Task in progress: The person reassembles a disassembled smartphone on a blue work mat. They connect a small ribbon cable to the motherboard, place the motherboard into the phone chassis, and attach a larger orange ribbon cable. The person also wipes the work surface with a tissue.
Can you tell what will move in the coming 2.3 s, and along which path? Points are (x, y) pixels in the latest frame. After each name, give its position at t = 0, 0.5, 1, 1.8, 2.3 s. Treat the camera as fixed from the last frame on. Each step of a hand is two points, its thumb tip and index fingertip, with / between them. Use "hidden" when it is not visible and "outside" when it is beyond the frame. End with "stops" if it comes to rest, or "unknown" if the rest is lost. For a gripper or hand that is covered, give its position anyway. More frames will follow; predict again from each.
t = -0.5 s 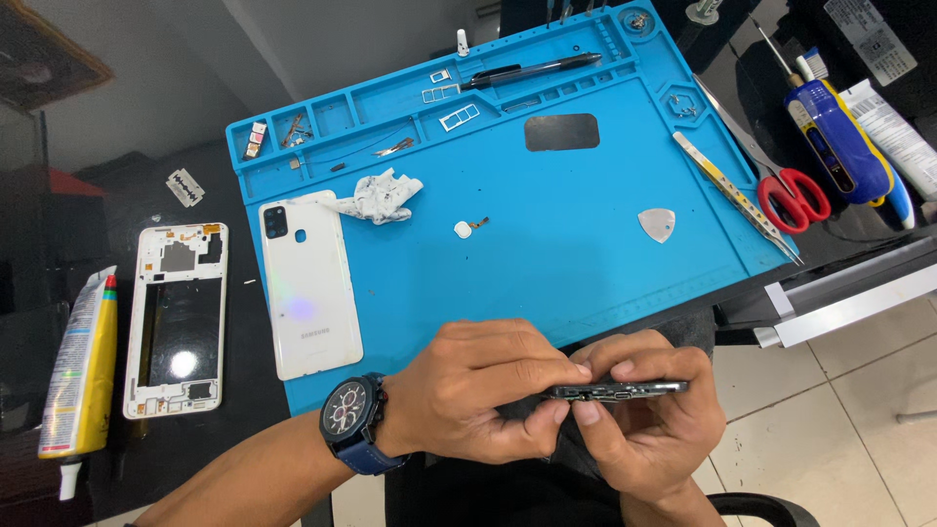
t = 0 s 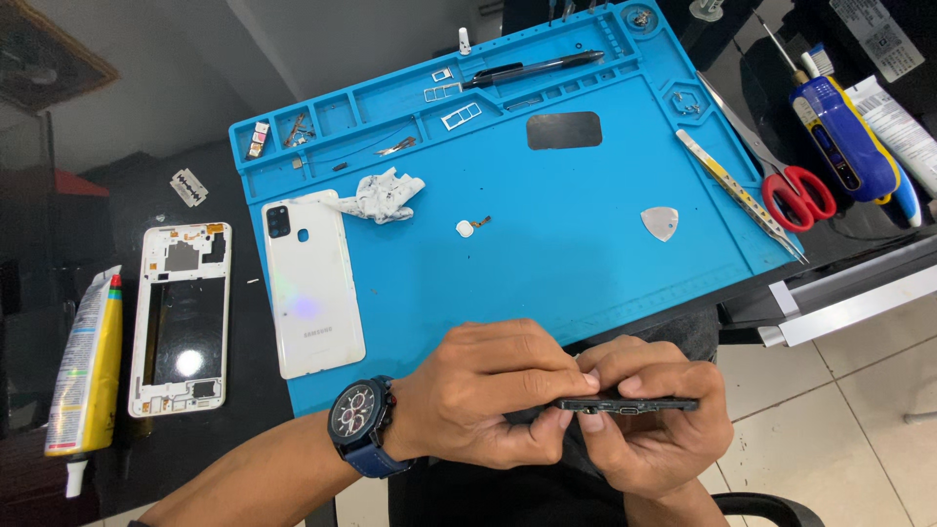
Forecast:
opened smartphone chassis with battery and orange ribbon cable: (622, 405) (610, 387) (569, 363) (556, 293) (539, 291)
left hand: (568, 399)/(588, 390) (561, 384)/(581, 374) (549, 328)/(556, 335) (480, 339)/(468, 185) (486, 383)/(448, 281)
right hand: (586, 409)/(635, 393) (574, 388)/(622, 375) (581, 357)/(617, 276) (637, 339)/(641, 240) (596, 329)/(619, 224)

